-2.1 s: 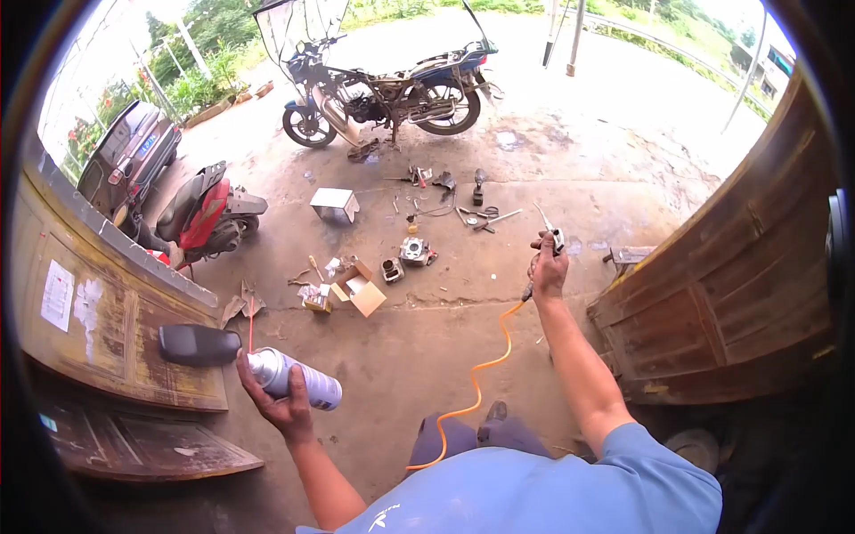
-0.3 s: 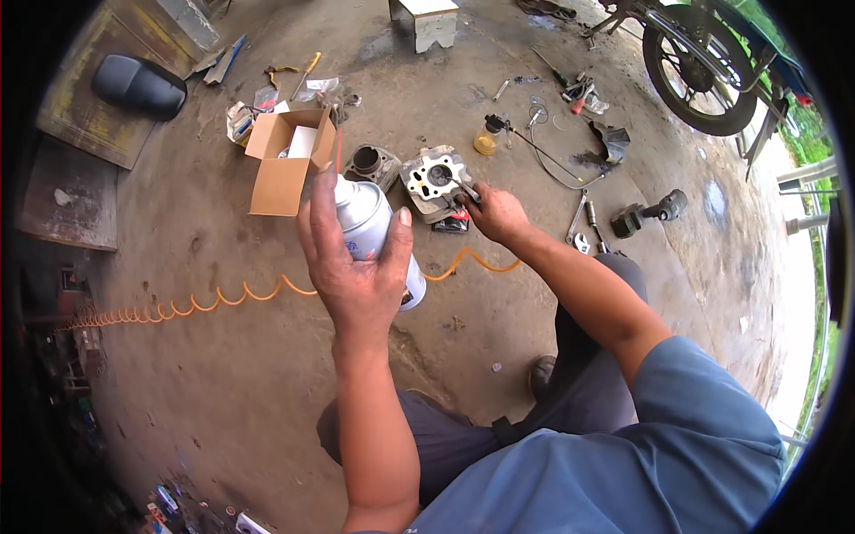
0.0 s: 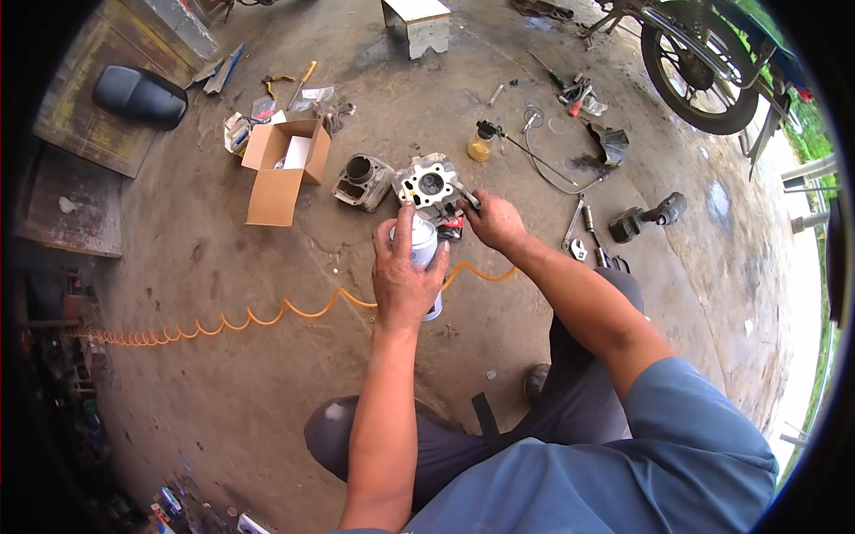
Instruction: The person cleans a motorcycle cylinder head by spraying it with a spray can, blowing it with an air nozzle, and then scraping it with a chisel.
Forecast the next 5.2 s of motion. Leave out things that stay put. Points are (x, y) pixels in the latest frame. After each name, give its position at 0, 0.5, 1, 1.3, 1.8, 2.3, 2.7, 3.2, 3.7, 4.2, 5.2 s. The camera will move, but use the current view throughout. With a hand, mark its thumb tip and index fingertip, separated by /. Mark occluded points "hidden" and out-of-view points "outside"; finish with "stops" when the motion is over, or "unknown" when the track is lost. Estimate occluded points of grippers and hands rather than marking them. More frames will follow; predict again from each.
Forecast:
white spray can with red straw: (421, 256) (431, 259) (427, 254) (419, 247) (428, 254) (434, 249) (436, 247) (427, 245) (407, 225) (437, 247) (444, 245)
metal air blow gun with orange coiled hose: (469, 198) (469, 196) (462, 183) (459, 188) (478, 166) (525, 167) (514, 170) (509, 173) (522, 171) (515, 178) (499, 174)
left hand: (442, 250)/(408, 203) (449, 249)/(417, 207) (445, 247)/(415, 203) (438, 239)/(403, 195) (444, 248)/(418, 206) (451, 245)/(428, 203) (452, 244)/(431, 204) (442, 236)/(413, 197) (434, 228)/(394, 199) (453, 247)/(427, 212) (458, 247)/(436, 212)
right hand: (456, 208)/(472, 205) (455, 198)/(468, 199) (449, 184)/(461, 189) (445, 191)/(459, 197) (459, 168)/(469, 181) (501, 162)/(501, 182) (492, 168)/(496, 174) (487, 173)/(492, 177) (498, 172)/(499, 189) (492, 177)/(495, 186) (480, 175)/(485, 188)

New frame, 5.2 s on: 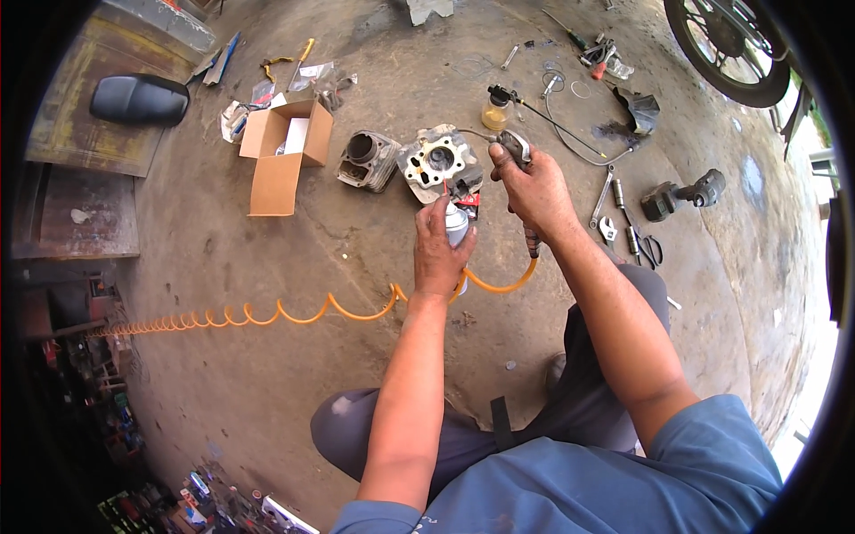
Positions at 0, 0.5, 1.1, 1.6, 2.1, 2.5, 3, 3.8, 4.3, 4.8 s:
white spray can with red straw: (456, 230) (412, 216) (431, 225) (428, 230) (433, 225) (426, 234) (441, 228) stops
metal air blow gun with orange coiled hose: (514, 148) (479, 172) (472, 181) (458, 181) (503, 154) (481, 169) (524, 167) (525, 161) (518, 162) (518, 157)
left hand: (472, 230)/(445, 193) (433, 212)/(387, 178) (451, 224)/(414, 184) (449, 227)/(413, 190) (453, 225)/(414, 186) (446, 229)/(409, 192) (458, 228)/(427, 189) (467, 227)/(437, 190) (463, 223)/(429, 185) (463, 221)/(428, 187)
right hand: (492, 149)/(499, 164) (462, 177)/(477, 180) (464, 180)/(481, 181) (447, 184)/(466, 185) (480, 159)/(496, 163) (467, 171)/(483, 176) (500, 167)/(510, 188) (500, 160)/(511, 181) (494, 161)/(505, 182) (492, 155)/(501, 176)

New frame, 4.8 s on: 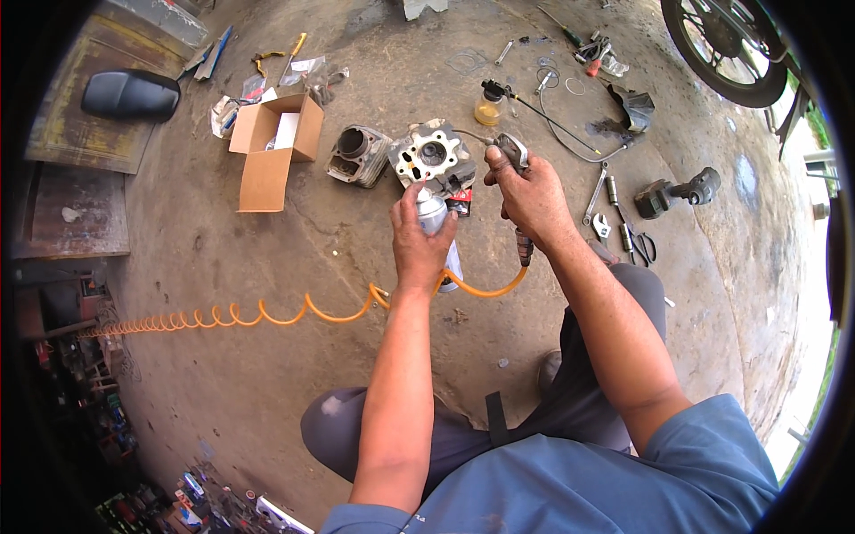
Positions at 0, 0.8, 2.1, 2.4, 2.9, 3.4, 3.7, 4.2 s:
white spray can with red straw: (434, 223) (443, 224) (402, 216) (400, 215) (403, 217) (365, 209) (256, 229) (252, 273)
metal air blow gun with orange coiled hose: (512, 152) (507, 155) (461, 175) (463, 165) (464, 162) (463, 168) (471, 165) (463, 184)
left hand: (454, 217)/(418, 182) (460, 217)/(428, 180) (420, 207)/(373, 179) (418, 207)/(370, 180) (418, 209)/(371, 181) (386, 199)/(308, 167) (262, 226)/(183, 198) (247, 268)/(202, 264)
right hand: (485, 149)/(493, 172) (481, 153)/(492, 175) (449, 175)/(466, 177) (449, 168)/(464, 170) (447, 166)/(464, 169) (445, 168)/(461, 174) (453, 164)/(464, 175) (443, 185)/(458, 190)

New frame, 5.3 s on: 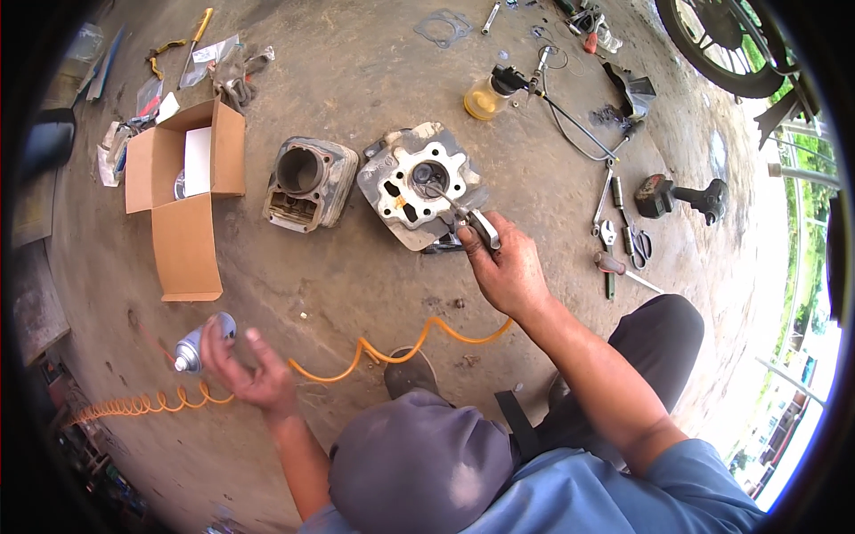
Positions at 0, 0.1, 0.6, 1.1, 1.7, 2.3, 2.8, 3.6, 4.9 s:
metal air blow gun with orange coiled hose: (482, 230) (479, 229) (484, 220) (485, 215) (479, 153) (485, 209) (467, 226) (473, 206) (455, 229)
left hand: (249, 329)/(217, 321) (334, 284)/(303, 259) (433, 247)/(373, 188) unknown
right hand: (457, 236)/(472, 232) (454, 235)/(470, 232) (453, 237)/(470, 231) (458, 223)/(471, 225) (459, 162)/(490, 186) (463, 220)/(477, 209) (448, 239)/(464, 230) (449, 214)/(467, 215) (442, 239)/(457, 226)

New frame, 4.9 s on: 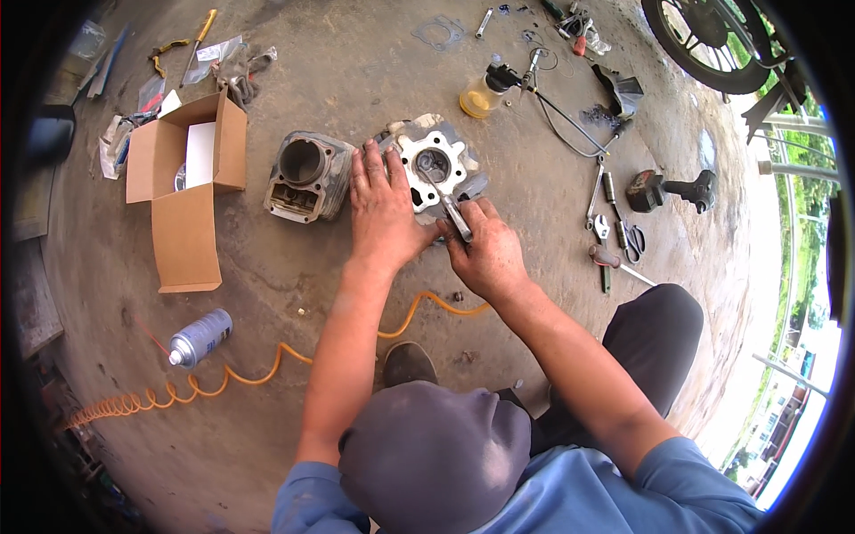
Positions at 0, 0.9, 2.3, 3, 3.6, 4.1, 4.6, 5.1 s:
metal air blow gun with orange coiled hose: (457, 220) (460, 210) (477, 191) (475, 202) (476, 198) (455, 212) (447, 224) (462, 223)
right hand: (444, 229)/(458, 218) (441, 211)/(456, 206) (458, 200)/(473, 194) (458, 209)/(473, 202) (458, 210)/(472, 202) (456, 227)/(467, 210) (454, 239)/(462, 220) (449, 231)/(462, 212)

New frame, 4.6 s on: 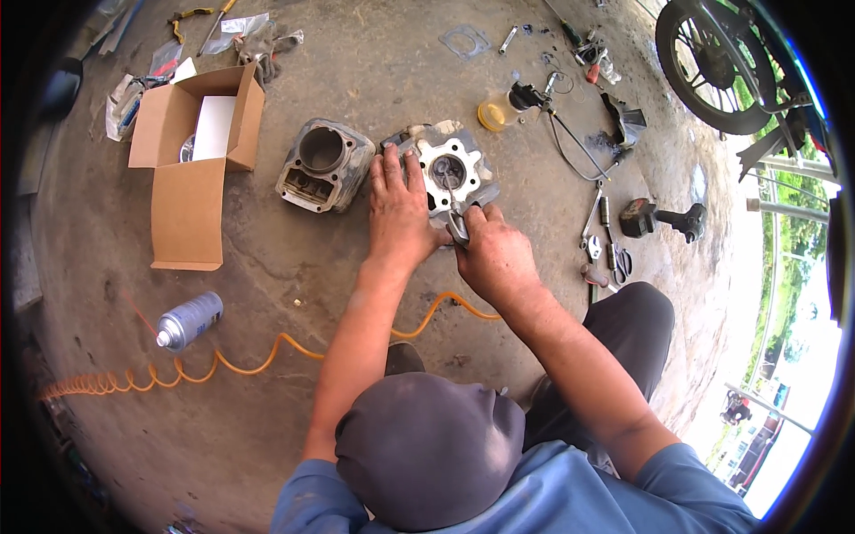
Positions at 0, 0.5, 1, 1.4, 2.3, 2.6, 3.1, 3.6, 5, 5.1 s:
metal air blow gun with orange coiled hose: (457, 227) (474, 228) (433, 288) (388, 318) (373, 295) (405, 284) (467, 261) (398, 191) (407, 188) (408, 186)
black-handled scissors: (619, 258) (619, 258) (619, 258) (619, 258) (613, 256) (610, 259) (601, 280) (501, 223) (523, 242) (516, 249)
left hand: (449, 226)/(407, 151) (449, 231)/(408, 154) (405, 254)/(402, 222) (388, 315)/(408, 309) (394, 309)/(388, 300) (396, 299)/(388, 292) (499, 288)/(498, 270) (415, 196)/(400, 170) (426, 200)/(404, 167) (426, 201)/(404, 168)
right hand: (462, 242)/(472, 225) (461, 234)/(474, 217) (421, 300)/(425, 284) (479, 332)/(475, 299) (620, 272)/(619, 256) (609, 274)/(619, 263) (590, 311)/(597, 279) (498, 248)/(528, 236) (502, 266)/(535, 255) (503, 282)/(523, 272)

